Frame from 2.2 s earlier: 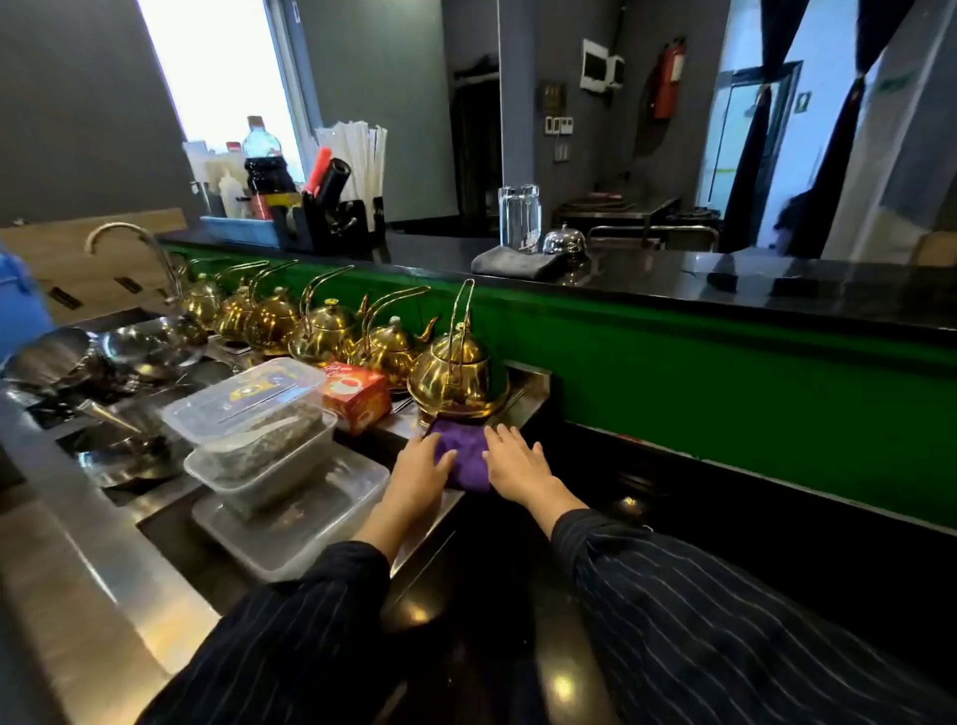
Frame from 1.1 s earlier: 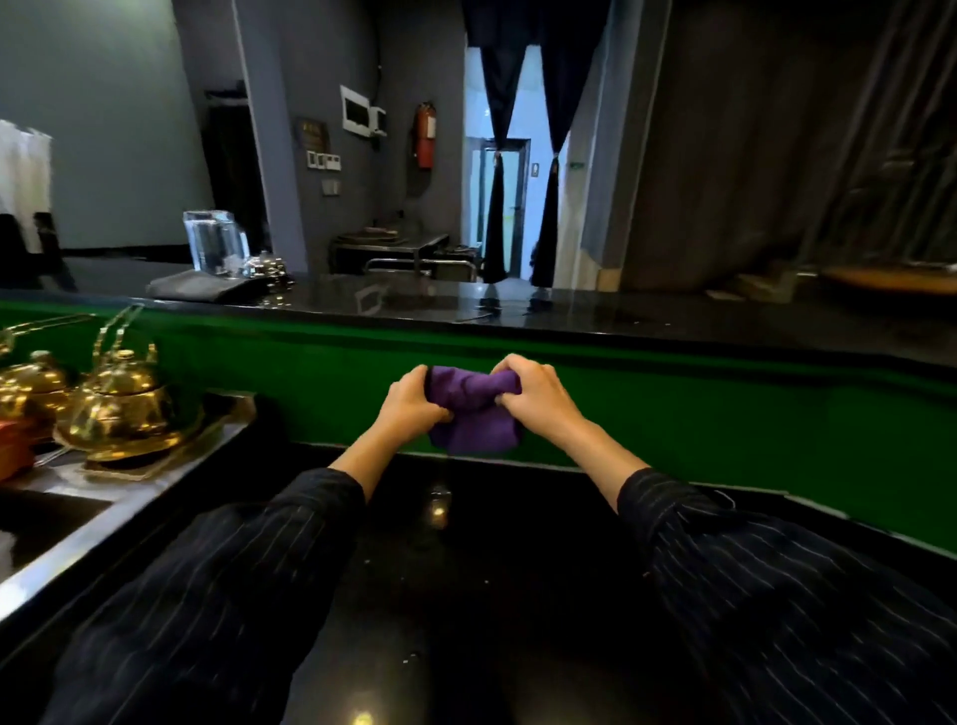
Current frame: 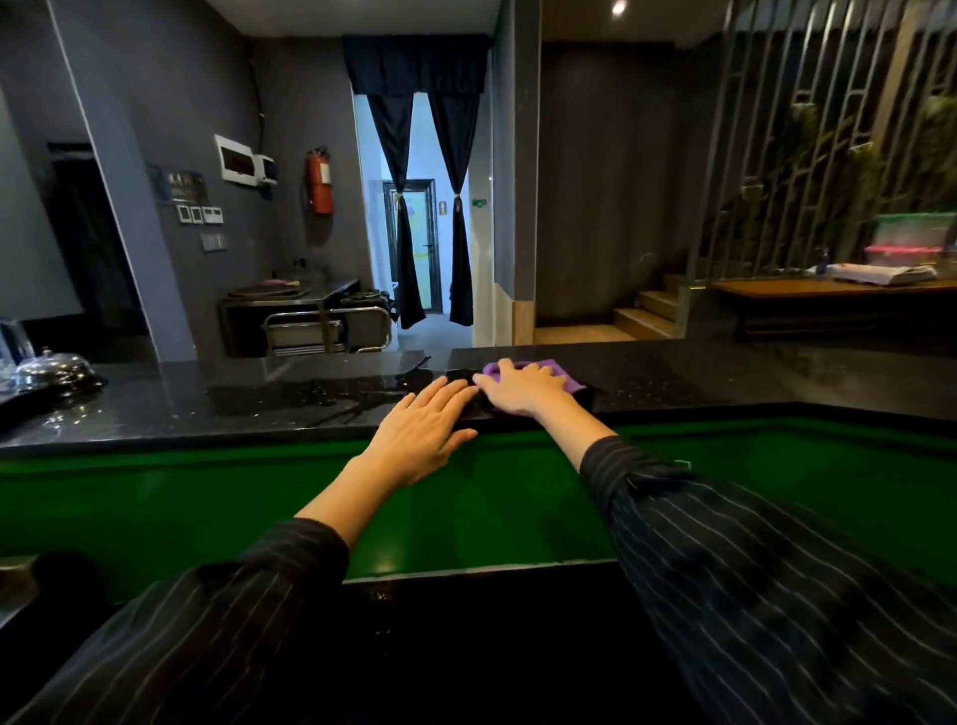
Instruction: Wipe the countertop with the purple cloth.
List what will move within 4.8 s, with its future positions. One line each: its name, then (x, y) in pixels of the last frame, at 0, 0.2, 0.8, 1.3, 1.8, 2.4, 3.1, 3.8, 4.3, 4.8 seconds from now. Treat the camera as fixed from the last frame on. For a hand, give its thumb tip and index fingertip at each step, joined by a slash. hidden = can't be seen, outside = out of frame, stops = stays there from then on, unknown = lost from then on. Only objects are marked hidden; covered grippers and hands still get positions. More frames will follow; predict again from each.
purple cloth: (538, 372) (545, 366) (483, 366) (461, 356) (437, 354) (415, 369) (358, 380) (268, 383) (251, 371) (204, 383)
left hand: (476, 431)/(476, 383) (435, 432)/(443, 392) (424, 426)/(431, 381) (334, 433)/(325, 374) (337, 432)/(324, 382) (336, 433)/(312, 381) (302, 447)/(299, 381) (179, 432)/(196, 412) (155, 430)/(176, 413) (154, 431)/(172, 415)
right hand: (480, 378)/(507, 363) (516, 378)/(529, 358) (473, 370)/(475, 355) (438, 363)/(449, 347) (429, 358)/(436, 346) (421, 367)/(408, 363) (358, 389)/(357, 377) (269, 392)/(268, 385) (262, 386)/(262, 377) (170, 397)/(183, 387)

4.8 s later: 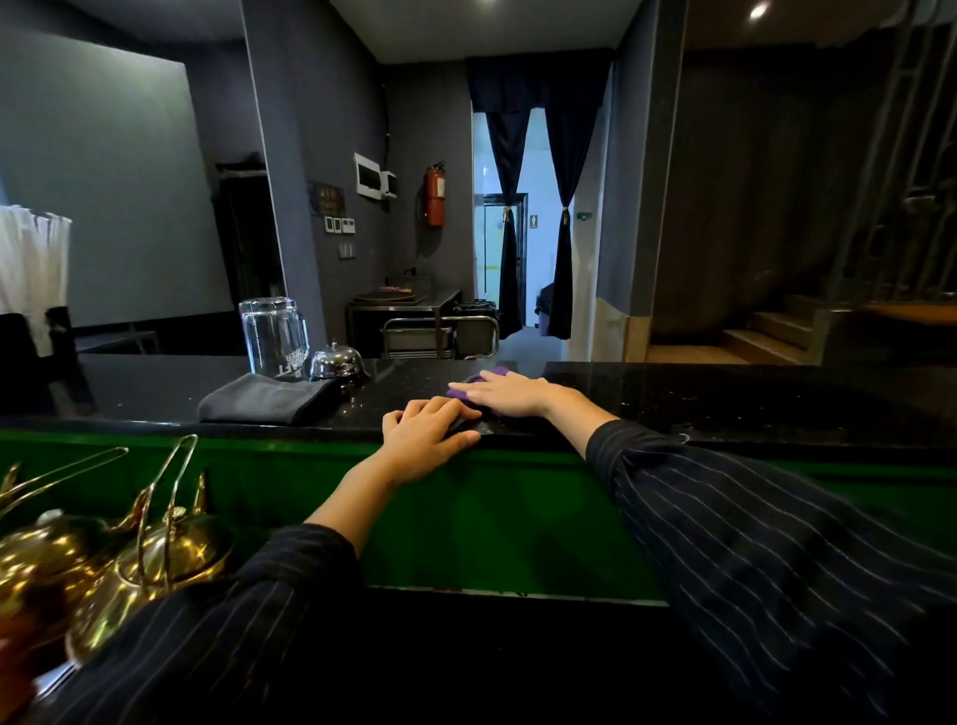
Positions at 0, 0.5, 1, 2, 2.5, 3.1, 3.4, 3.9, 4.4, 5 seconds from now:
purple cloth: (481, 383) (481, 390) (509, 395) (791, 407) (730, 402) (733, 376) (609, 388) (558, 372) (547, 380) (593, 389)
left hand: (477, 428)/(478, 413) (475, 429)/(467, 412) (473, 431)/(466, 414) (653, 511)/(654, 417) (654, 527)/(649, 417) (646, 533)/(648, 417) (612, 499)/(619, 395) (466, 446)/(451, 410) (454, 432)/(450, 407) (460, 440)/(438, 407)
right hand: (460, 395)/(454, 385) (477, 400)/(458, 387) (513, 405)/(485, 391) (754, 408)/(724, 400) (693, 425)/(670, 408) (689, 376)/(692, 369) (606, 389)/(591, 381) (519, 375)/(531, 365) (519, 383)/(516, 372) (553, 397)/(554, 388)

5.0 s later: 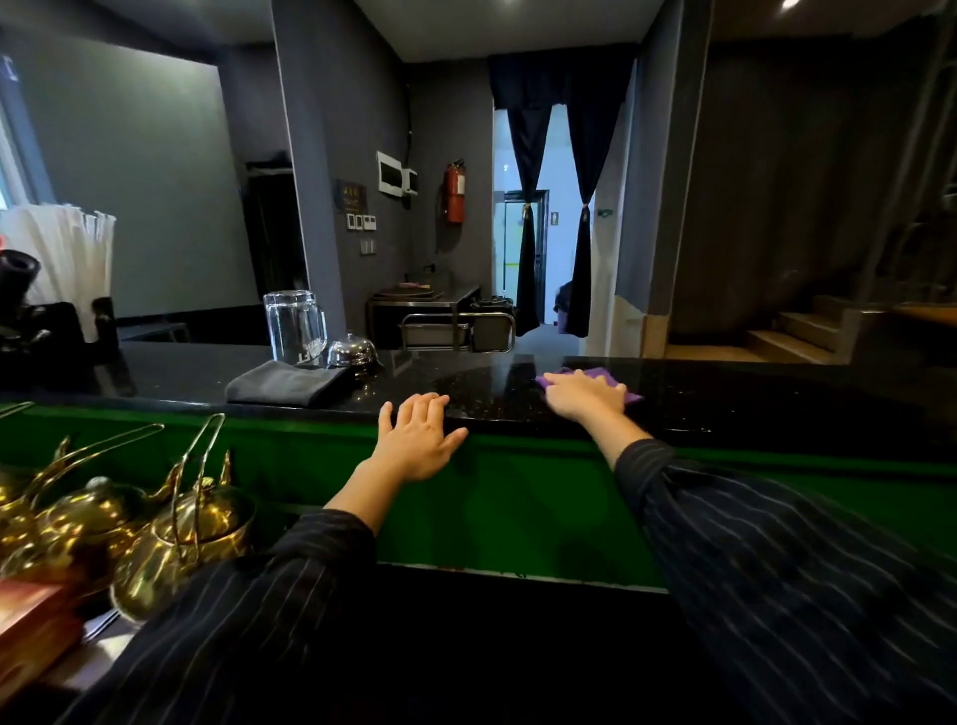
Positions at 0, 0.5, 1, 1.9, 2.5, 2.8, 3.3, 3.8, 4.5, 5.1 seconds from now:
purple cloth: (592, 381) (613, 400) (812, 406) (777, 371) (677, 372) (701, 358) (640, 372) (797, 380) (800, 405) (615, 362)
left hand: (462, 425)/(443, 394) (471, 437)/(456, 396) (703, 442)/(697, 404) (694, 403)/(687, 388) (689, 406)/(689, 386) (693, 402)/(687, 386) (692, 401)/(693, 387) (685, 399)/(688, 387) (667, 419)/(663, 405) (460, 388)/(470, 379)
right hand: (552, 388)/(555, 380) (584, 409)/(572, 405) (781, 412)/(747, 406) (754, 367)/(748, 366) (666, 360)/(646, 364) (677, 363)/(674, 352) (646, 367)/(622, 369) (749, 395)/(747, 379) (735, 414)/(746, 406) (590, 361)/(601, 357)

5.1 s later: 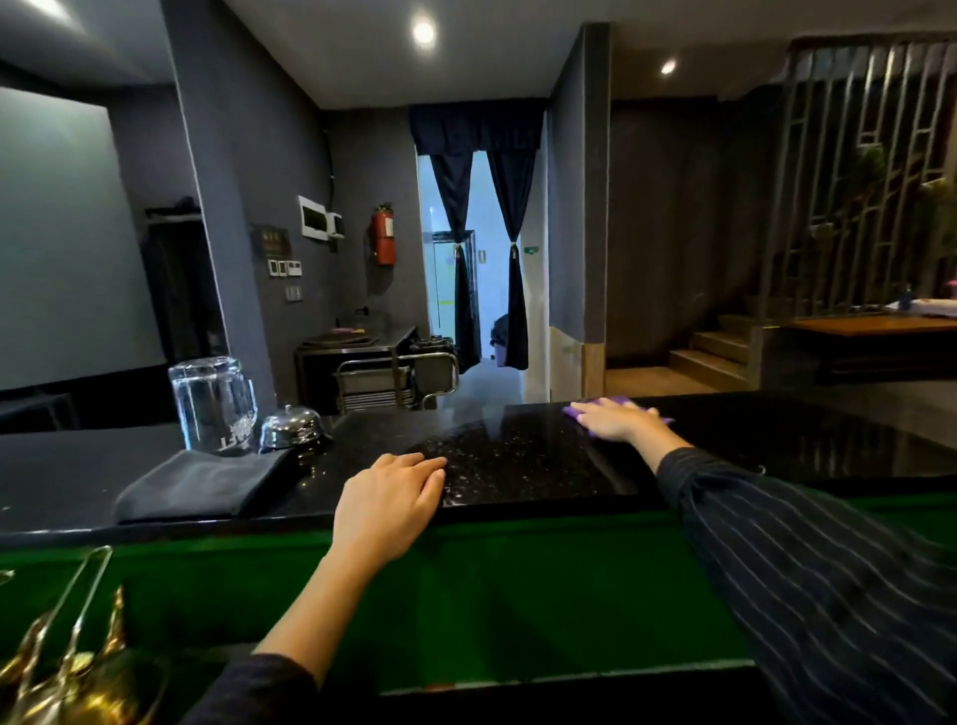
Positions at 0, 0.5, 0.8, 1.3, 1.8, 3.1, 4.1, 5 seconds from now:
purple cloth: (598, 408) (411, 430) (548, 423) (395, 456) (514, 438) (791, 412) (781, 404) (847, 434)
left hand: (439, 464)/(448, 449) (435, 469)/(436, 472) (407, 535)/(386, 490) (376, 568)/(380, 483) (381, 567)/(385, 482) (670, 487)/(650, 453) (672, 490)/(656, 453) (674, 490)/(650, 459)
right hand: (574, 409)/(581, 403) (386, 449)/(394, 438) (515, 420)/(523, 417) (381, 474)/(359, 470) (465, 453)/(464, 434) (764, 415)/(740, 405) (741, 411)/(737, 401) (805, 458)/(793, 444)

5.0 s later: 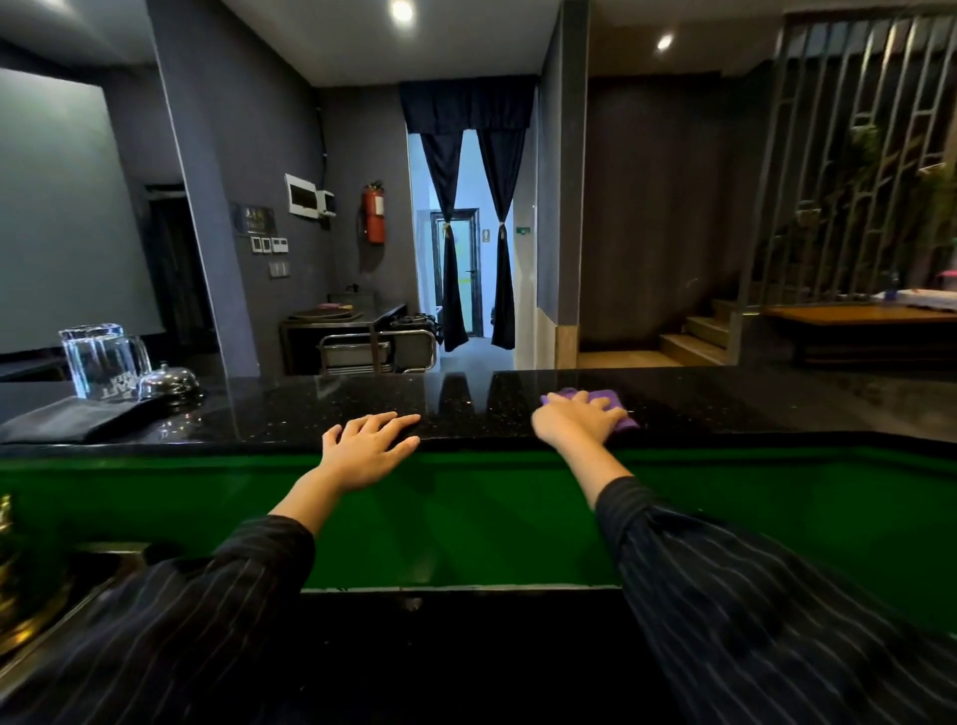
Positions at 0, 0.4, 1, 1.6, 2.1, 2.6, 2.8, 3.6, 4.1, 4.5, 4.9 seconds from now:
purple cloth: (592, 402) (473, 406) (436, 392) (457, 399) (231, 410) (392, 378) (313, 383) (296, 394) (278, 417) (259, 423) (463, 420)
left hand: (414, 437)/(417, 415) (406, 443)/(407, 412) (275, 447)/(285, 416) (192, 467)/(195, 417) (179, 482)/(187, 416) (185, 483)/(193, 416) (178, 487)/(190, 417) (159, 499)/(180, 410) (152, 497)/(177, 414) (176, 494)/(179, 419) (216, 490)/(215, 406)
right hand: (547, 420)/(560, 411) (447, 417)/(440, 401) (388, 407)/(415, 395) (412, 400)/(439, 393) (205, 418)/(212, 407) (353, 379)/(387, 375) (267, 387)/(301, 378) (253, 404)/(270, 391) (254, 416)/(256, 411) (212, 429)/(221, 422) (427, 414)/(429, 414)

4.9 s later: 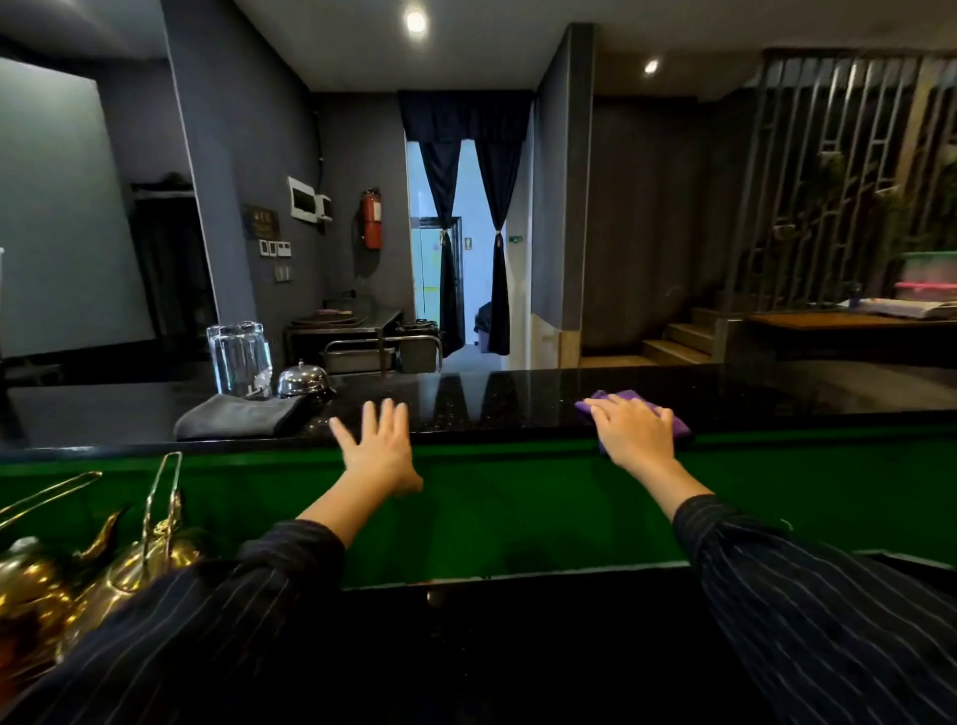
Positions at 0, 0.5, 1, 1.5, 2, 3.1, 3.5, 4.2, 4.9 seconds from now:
purple cloth: (634, 408) (701, 407) (709, 401) (717, 373) (617, 367) (508, 391) (573, 376) (412, 400) (483, 414)
left hand: (413, 479)/(396, 400) (588, 470)/(584, 396) (648, 403)/(629, 394) (638, 405)/(623, 388) (640, 403)/(614, 381) (496, 418)/(480, 409) (429, 447)/(408, 414) (409, 470)/(384, 392) (470, 445)/(458, 393)
right hand: (601, 403)/(589, 405) (679, 409)/(654, 405) (688, 403)/(661, 399) (695, 376)/(685, 371) (594, 373)/(593, 369) (490, 409)/(470, 399) (545, 376)/(542, 372) (391, 424)/(382, 425) (505, 431)/(490, 406)

